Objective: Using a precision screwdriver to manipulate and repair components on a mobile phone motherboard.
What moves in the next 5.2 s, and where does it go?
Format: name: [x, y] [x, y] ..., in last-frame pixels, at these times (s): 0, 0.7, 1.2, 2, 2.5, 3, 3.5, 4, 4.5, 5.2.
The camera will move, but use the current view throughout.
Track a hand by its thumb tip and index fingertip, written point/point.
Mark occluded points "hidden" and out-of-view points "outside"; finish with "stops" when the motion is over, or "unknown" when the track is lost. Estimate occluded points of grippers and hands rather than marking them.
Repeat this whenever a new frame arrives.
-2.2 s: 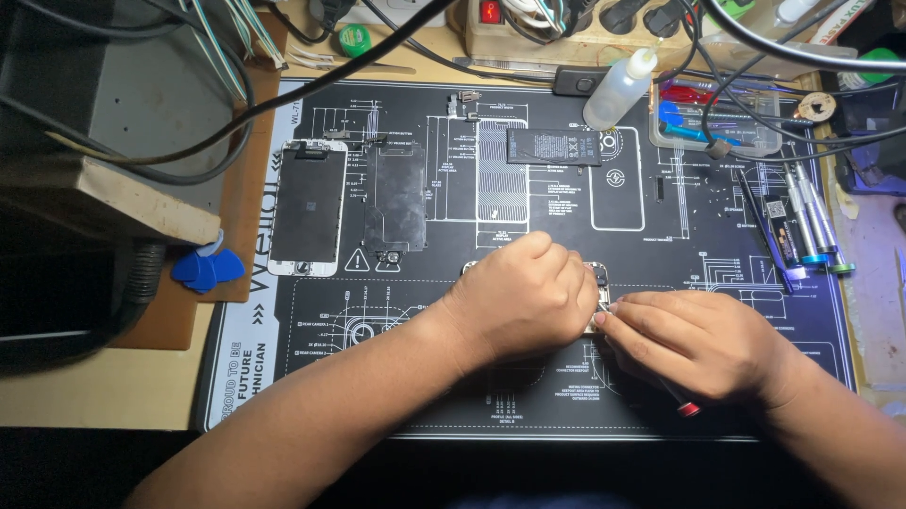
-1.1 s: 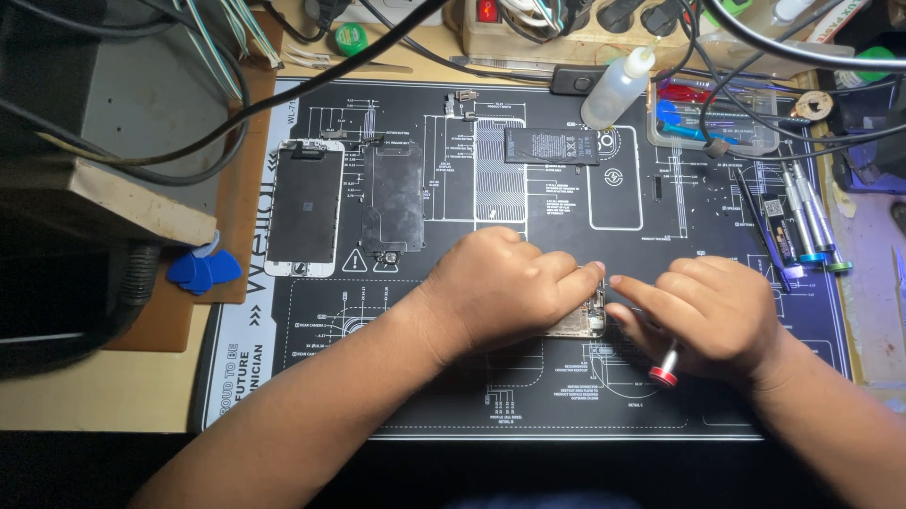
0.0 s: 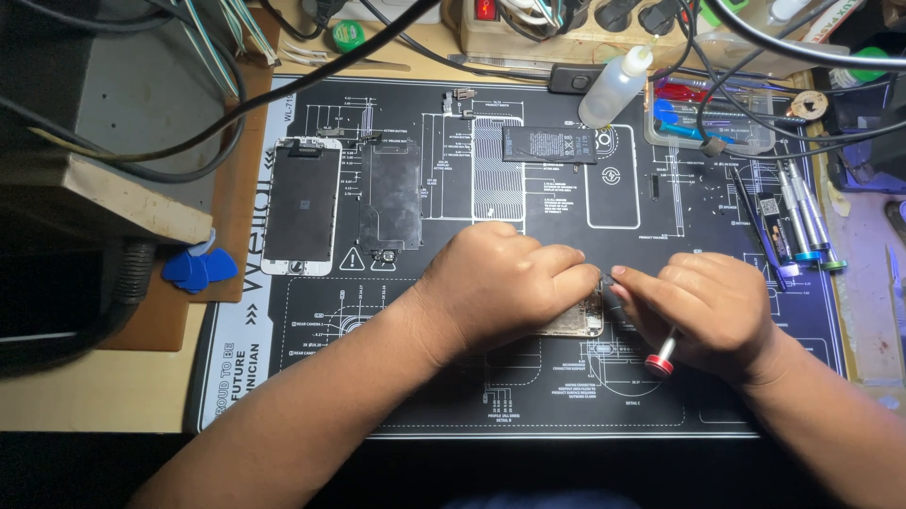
red-capped precision screwdriver: [672, 336] [754, 243] [796, 200] [761, 188] [756, 187] [758, 180] [767, 172] [761, 176] [765, 180] [673, 302]
small grey metal cover plate: hidden [696, 187] [728, 164] [706, 158] [710, 161] [706, 161] [706, 164] [706, 164] [706, 164] hidden
left hand: [559, 253]/[554, 288] [566, 260]/[541, 271] [562, 262]/[538, 267] [560, 259]/[531, 267] [560, 255]/[528, 268] [556, 255]/[526, 267] [557, 256]/[529, 267] [558, 257]/[527, 267] [553, 242]/[527, 266] [623, 276]/[579, 270]
right hand: [621, 284]/[616, 271] [722, 198]/[723, 196] [752, 175]/[761, 159] [737, 171]/[733, 157] [746, 182]/[743, 162] [744, 178]/[748, 160] [744, 178]/[750, 149] [735, 170]/[735, 157] [760, 172]/[753, 176] [632, 276]/[632, 267]

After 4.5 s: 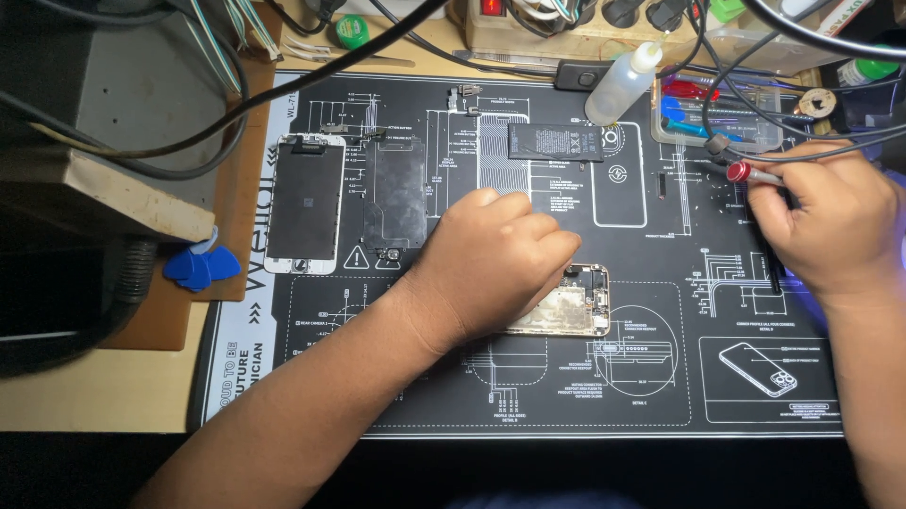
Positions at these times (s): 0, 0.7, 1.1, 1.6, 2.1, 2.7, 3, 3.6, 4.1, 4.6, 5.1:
red-capped precision screwdriver: [773, 180] [682, 303] [661, 313] [708, 289] [764, 204] [769, 191] [797, 213] [793, 249] [695, 340] [655, 334] [663, 330]
thin metal bracket: hidden hidden [625, 273] [661, 237] [728, 164] [715, 164] hidden hidden hidden hidden hidden
left hand: [561, 241]/[535, 266] [634, 277]/[588, 271] [593, 236]/[580, 279] [593, 229]/[602, 228] [581, 222]/[585, 228] [568, 220]/[578, 229] [578, 220]/[596, 215] [559, 240]/[584, 226] [564, 249]/[582, 243] [595, 267]/[602, 259] [593, 266]/[606, 265]
right hand: [768, 172]/[761, 175] [640, 276]/[640, 267] [634, 275]/[632, 266] [683, 246]/[683, 239] [756, 169]/[749, 172] [741, 170]/[734, 162] [762, 181]/[757, 177] [754, 204]/[744, 201] [719, 379]/[674, 315] [652, 362]/[626, 318] [661, 362]/[636, 311]

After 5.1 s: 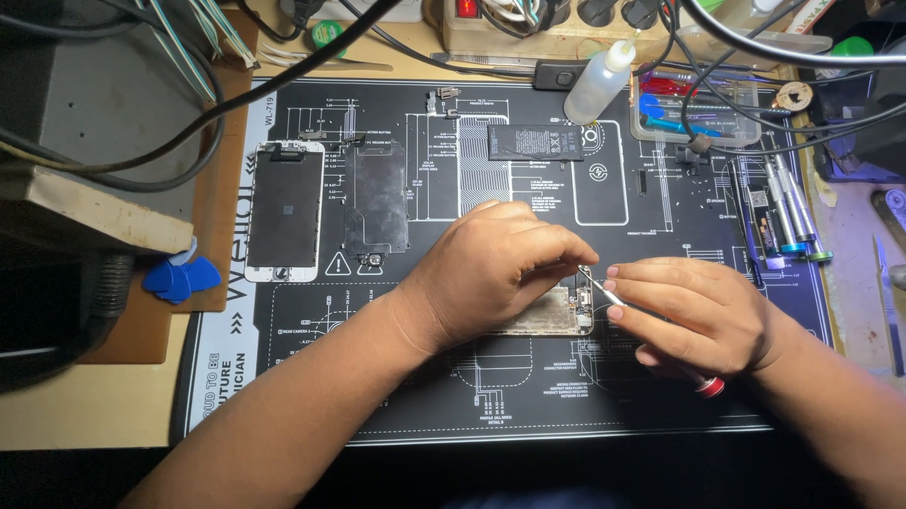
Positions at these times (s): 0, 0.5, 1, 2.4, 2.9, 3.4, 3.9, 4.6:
red-capped precision screwdriver: [644, 327] [666, 289] [778, 212] [743, 207] [732, 209] [747, 201] [798, 248] [752, 287]
left hand: [573, 265]/[586, 264] [551, 251]/[554, 233] [547, 250]/[538, 244] [546, 249]/[535, 242] [547, 249]/[537, 239] [546, 248]/[535, 238] [545, 261]/[533, 241] [518, 347]/[508, 279]
right hand: [642, 359]/[617, 308] [667, 312]/[640, 274] [775, 189]/[749, 191] [735, 190]/[702, 175] [723, 203]/[693, 169] [752, 193]/[704, 170] [798, 231]/[741, 214] [739, 300]/[738, 267]

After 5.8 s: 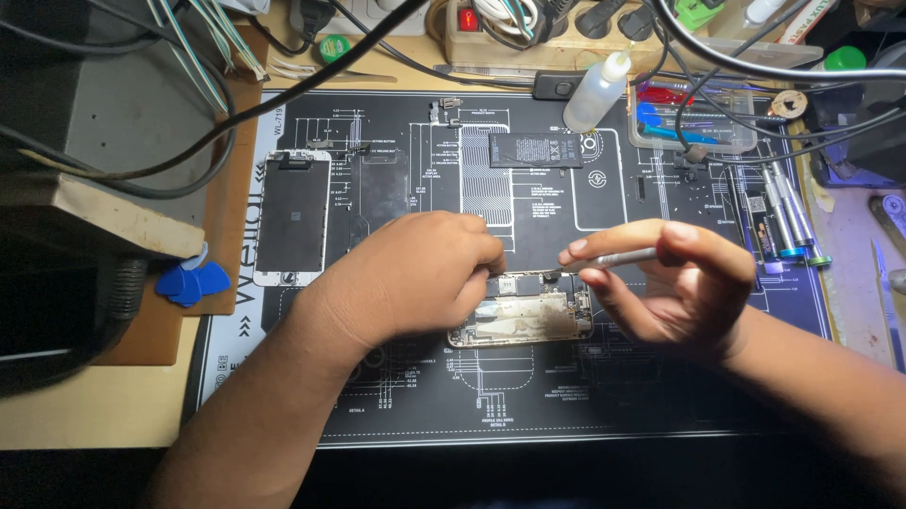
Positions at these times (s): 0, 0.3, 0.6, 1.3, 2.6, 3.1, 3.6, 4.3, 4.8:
red-capped precision screwdriver: [617, 259] [595, 245] [577, 251] [559, 254] [544, 268] [537, 271] [545, 264] [551, 265] [554, 263]
left hand: [471, 272]/[490, 278] [481, 358]/[491, 274] [476, 349]/[493, 272] stops
right hand: [591, 274]/[670, 241] [576, 260]/[636, 223] [564, 265]/[610, 221] [548, 273]/[586, 227] [540, 288]/[561, 254] [549, 278]/[548, 258] [559, 271]/[561, 242] [539, 290]/[571, 242] [559, 277]/[577, 242]

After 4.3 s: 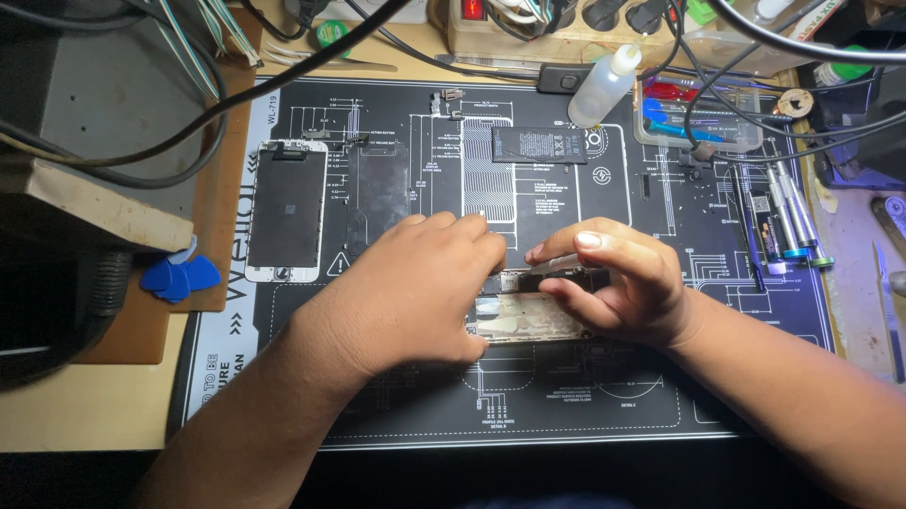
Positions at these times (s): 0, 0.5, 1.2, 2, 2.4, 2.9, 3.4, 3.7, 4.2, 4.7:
red-capped precision screwdriver: [558, 264] [561, 262] [561, 260] [668, 193] [653, 159] [641, 164] [610, 221] [621, 225] [679, 200] [617, 252]
right hand: [544, 289]/[580, 241] [565, 276]/[586, 240] [539, 277]/[585, 237] [631, 202]/[660, 165] [635, 163]/[638, 142] [623, 170]/[620, 161] [590, 207]/[593, 204] [596, 208]/[595, 200] [634, 190]/[649, 177] [577, 262]/[690, 243]

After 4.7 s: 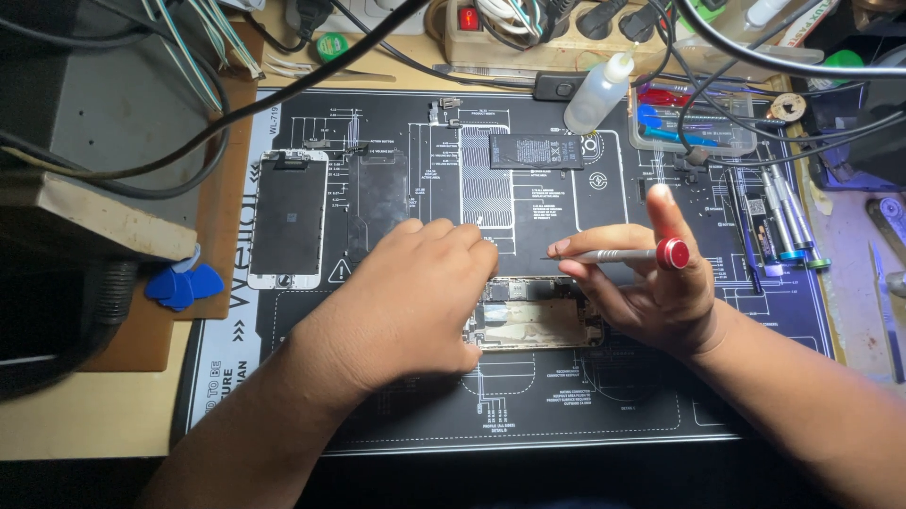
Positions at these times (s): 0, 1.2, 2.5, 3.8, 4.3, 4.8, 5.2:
red-capped precision screwdriver: [612, 256] [564, 268] [597, 240] [547, 263] [540, 214] [540, 200] [503, 186]
open phone chassis with motherboard: [534, 312] [552, 317] [574, 304] [582, 308] stops
left hand: [472, 352]/[468, 290] [490, 357]/[483, 284] [508, 349]/[504, 280] [567, 334]/[558, 256] [553, 310]/[558, 233] [536, 269]/[538, 250] [513, 247]/[504, 233]
right hand: [574, 266]/[682, 247] [543, 284]/[606, 245] [585, 255]/[650, 209] [561, 322]/[546, 274] [548, 302]/[545, 253] [551, 295]/[541, 253] [569, 257]/[550, 236]

